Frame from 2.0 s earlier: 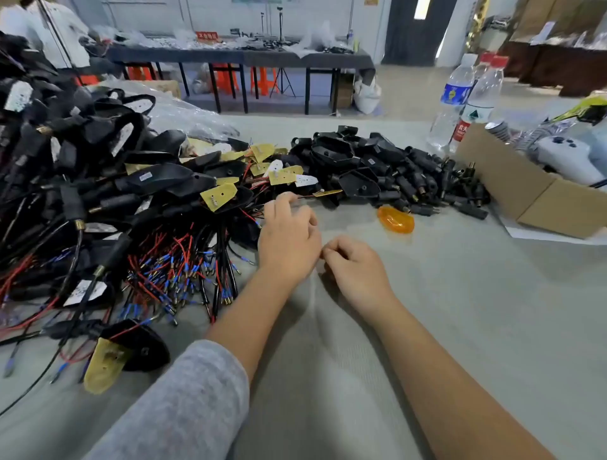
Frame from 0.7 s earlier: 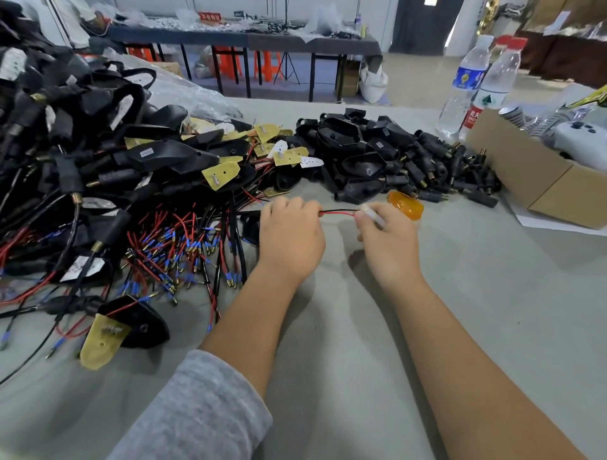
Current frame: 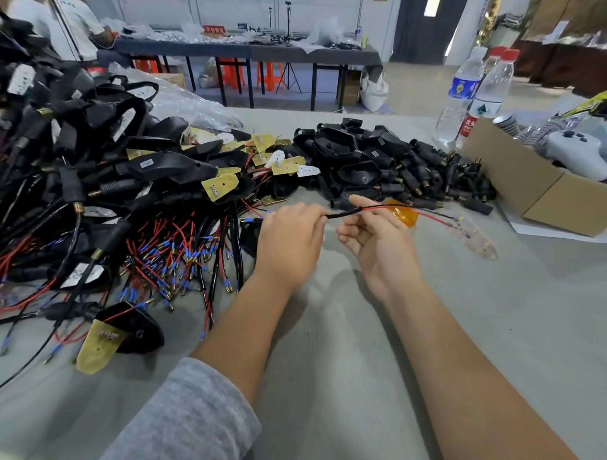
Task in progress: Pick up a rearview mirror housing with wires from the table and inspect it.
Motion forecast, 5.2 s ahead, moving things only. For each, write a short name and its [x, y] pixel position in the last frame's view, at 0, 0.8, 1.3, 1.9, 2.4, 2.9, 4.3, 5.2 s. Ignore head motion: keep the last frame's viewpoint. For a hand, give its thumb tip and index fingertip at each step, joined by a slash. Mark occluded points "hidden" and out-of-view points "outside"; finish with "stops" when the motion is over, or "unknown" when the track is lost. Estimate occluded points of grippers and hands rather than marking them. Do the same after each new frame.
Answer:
LED board with red and black wires: [476, 239] [421, 223] [411, 212] [432, 232] [447, 240] [448, 239] [508, 295] [511, 300]
black plastic mirror housing: [249, 235] [249, 235] [249, 235] [249, 235] [249, 235] hidden [303, 240] [323, 214]
left hand: [319, 213]/[320, 217] [318, 205]/[321, 202] [315, 202]/[320, 200] [331, 213]/[334, 211] [328, 222]/[318, 216] [306, 207]/[298, 227] [278, 213]/[284, 206] [313, 227]/[310, 212]
right hand: [362, 214]/[351, 199] [367, 203]/[362, 202] [388, 203]/[367, 197] [368, 199]/[354, 194] [400, 211]/[399, 204] [400, 212]/[400, 201] [356, 212]/[356, 214] [364, 212]/[364, 209]

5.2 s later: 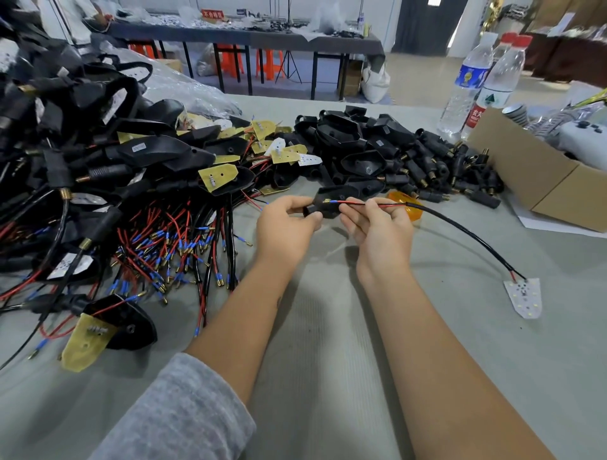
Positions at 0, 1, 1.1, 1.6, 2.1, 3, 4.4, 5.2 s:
LED board with red and black wires: [525, 297] [523, 296] [522, 295] [521, 305] [493, 298] [489, 275] [396, 208] [376, 192]
black plastic mirror housing: [327, 203] [342, 196] [345, 197] [337, 214] [333, 218] [348, 202] [335, 184] [320, 196]
left hand: [316, 218]/[312, 202] [308, 202]/[301, 189] [314, 205]/[309, 191] [318, 215]/[324, 206] [324, 225]/[333, 213] [325, 217]/[329, 213] [306, 191]/[301, 181] [293, 202]/[289, 195]
right hand: [369, 202]/[370, 199] [355, 200]/[356, 201] [353, 199]/[353, 200] [347, 202]/[331, 215] [324, 206]/[319, 235] [361, 192]/[352, 191] [352, 189]/[345, 192] [376, 195]/[377, 197]

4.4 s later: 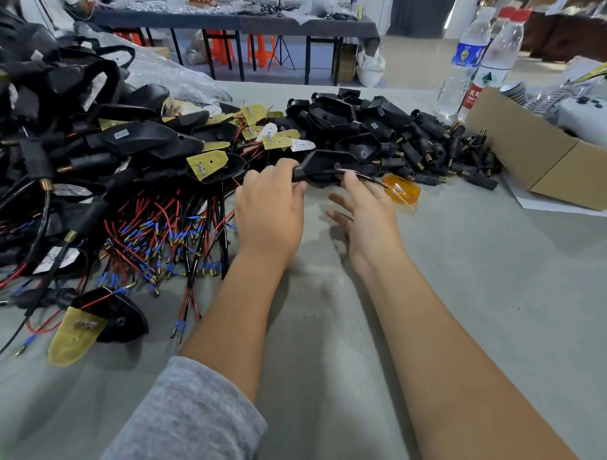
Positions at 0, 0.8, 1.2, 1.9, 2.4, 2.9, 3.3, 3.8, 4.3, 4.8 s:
LED board with red and black wires: [391, 191] [370, 175] [346, 186] [347, 186] [346, 191] [354, 185] [314, 215] [313, 220] [335, 258] [331, 254]
black plastic mirror housing: [327, 166] [313, 180] [331, 188] [349, 182] [348, 191] [355, 193] [318, 222] [321, 221] [337, 257] [334, 253]
left hand: [298, 175]/[292, 166] [285, 188]/[281, 180] [310, 193]/[307, 182] [321, 189]/[320, 176] [322, 193]/[327, 176] [296, 173]/[313, 176] [273, 163]/[297, 153] [313, 197]/[315, 175] [351, 243]/[363, 222] [346, 240]/[351, 210]
right hand: [345, 172]/[338, 175] [370, 178]/[371, 180] [349, 183]/[346, 181] [356, 181]/[371, 167] [354, 190]/[359, 186] [357, 197]/[352, 180] [317, 220]/[306, 202] [319, 209]/[314, 197] [361, 175]/[336, 187] [341, 184]/[340, 173]

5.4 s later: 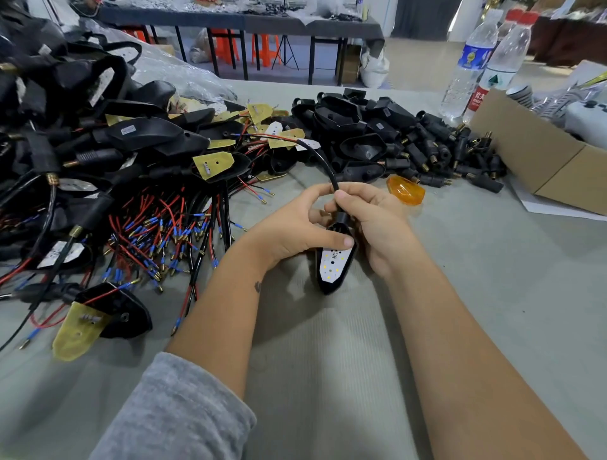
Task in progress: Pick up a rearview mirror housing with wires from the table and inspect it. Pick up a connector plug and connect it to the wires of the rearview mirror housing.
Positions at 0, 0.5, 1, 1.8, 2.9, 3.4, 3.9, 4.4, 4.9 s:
LED board with red and black wires: [334, 263] [341, 292] [302, 332] [289, 346] [296, 339] [317, 347] [318, 344] [310, 346] [315, 345]
black plastic mirror housing: [335, 259] [342, 286] [314, 324] [304, 335] [310, 332] [316, 337] [313, 335] [315, 334] [311, 338]
black connector plug with brass tip: hidden hidden hidden hidden [339, 186] [342, 179] [356, 177] [360, 173] [365, 172]
left hand: [348, 243]/[343, 191] [268, 166]/[279, 161] [283, 185]/[295, 179] [294, 195]/[307, 189] [295, 182]/[309, 180] [285, 191]/[302, 180] [300, 186]/[313, 180] [323, 191]/[329, 199] [313, 184]/[329, 175]
right hand: [335, 195]/[329, 190] [324, 227]/[322, 220] [329, 207]/[324, 214] [400, 169]/[414, 142] [349, 172]/[335, 178] [337, 176]/[335, 171] [363, 181]/[350, 178] [365, 164]/[352, 169] [367, 161]/[355, 164]

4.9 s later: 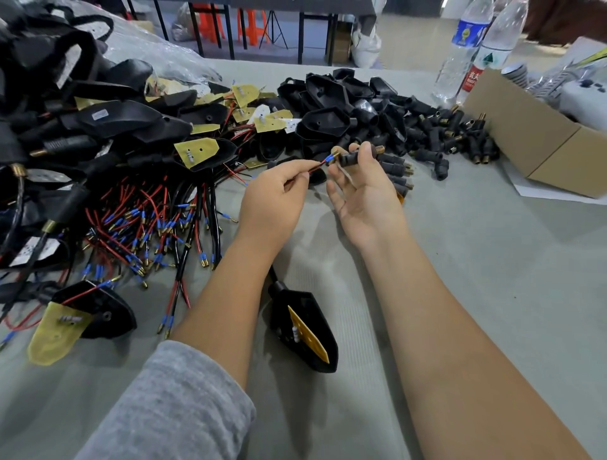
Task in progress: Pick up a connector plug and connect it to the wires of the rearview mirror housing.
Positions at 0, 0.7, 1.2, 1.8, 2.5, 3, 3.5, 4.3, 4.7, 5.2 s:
LED board with red and black wires: [307, 335] [314, 336] [315, 337] [314, 338] [302, 357] [300, 366] [286, 361] [271, 350] [281, 379] [285, 369]
black plastic mirror housing: [303, 328] [305, 330] [305, 329] [306, 329] [302, 343] [302, 347] [301, 347] [290, 352] [301, 381] [303, 376]
black connector plug with brass tip: [357, 156] [359, 154] [360, 153] [358, 156] [332, 167] [324, 174] [329, 174] [343, 172] stops
left hand: [302, 170]/[319, 160] [316, 182]/[327, 195] [307, 167]/[309, 179] [310, 175]/[311, 185] [311, 183]/[312, 169] [296, 174]/[301, 158] [268, 138]/[294, 136] [297, 152]/[291, 171] [289, 154]/[290, 164] [261, 146]/[285, 162]
right hand: [359, 145]/[346, 149] [366, 141]/[348, 139] [363, 142]/[346, 135] [359, 144]/[348, 139] [324, 163]/[320, 163] [346, 155]/[321, 156] [354, 159]/[331, 157] [366, 162]/[343, 157] [361, 159]/[338, 154] [366, 159]/[347, 153]

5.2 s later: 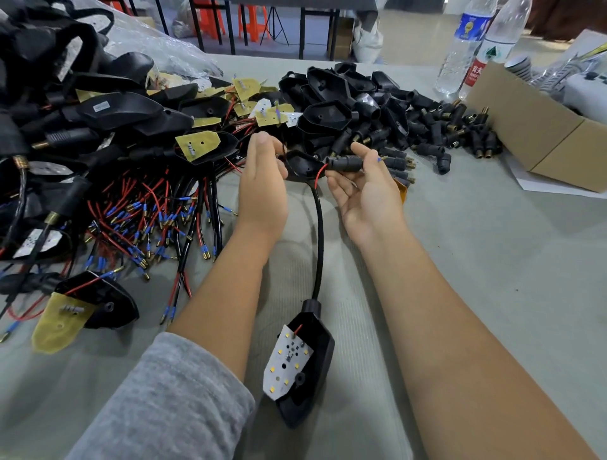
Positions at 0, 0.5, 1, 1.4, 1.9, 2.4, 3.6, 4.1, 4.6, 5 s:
LED board with red and black wires: [286, 361] [291, 391] [303, 362] [305, 364] [311, 364] [312, 363] [313, 365] [314, 367] [315, 363] [315, 369]
black plastic mirror housing: [304, 368] [311, 388] [320, 365] [322, 369] [328, 366] [329, 365] [332, 370] [332, 370] [333, 374] [335, 377]
black connector plug with brass tip: [345, 163] [322, 175] [338, 165] [343, 163] [329, 168] [326, 168] [332, 164] [325, 166] [330, 165] [332, 164]
left hand: [262, 139]/[286, 155] [281, 144]/[292, 131] [292, 155]/[303, 158] [314, 165]/[315, 178] [307, 171]/[308, 182] [303, 170]/[313, 182] [296, 161]/[301, 169] [299, 161]/[304, 169] [299, 164]/[304, 170] [316, 171]/[318, 171]
right hand: [368, 153]/[348, 146] [340, 155]/[319, 158] [358, 154]/[339, 150] [365, 154]/[345, 147] [351, 152]/[333, 148] [334, 156]/[327, 148] [334, 157]/[338, 156] [328, 159]/[334, 156] [334, 157]/[341, 157] [336, 155]/[341, 158]

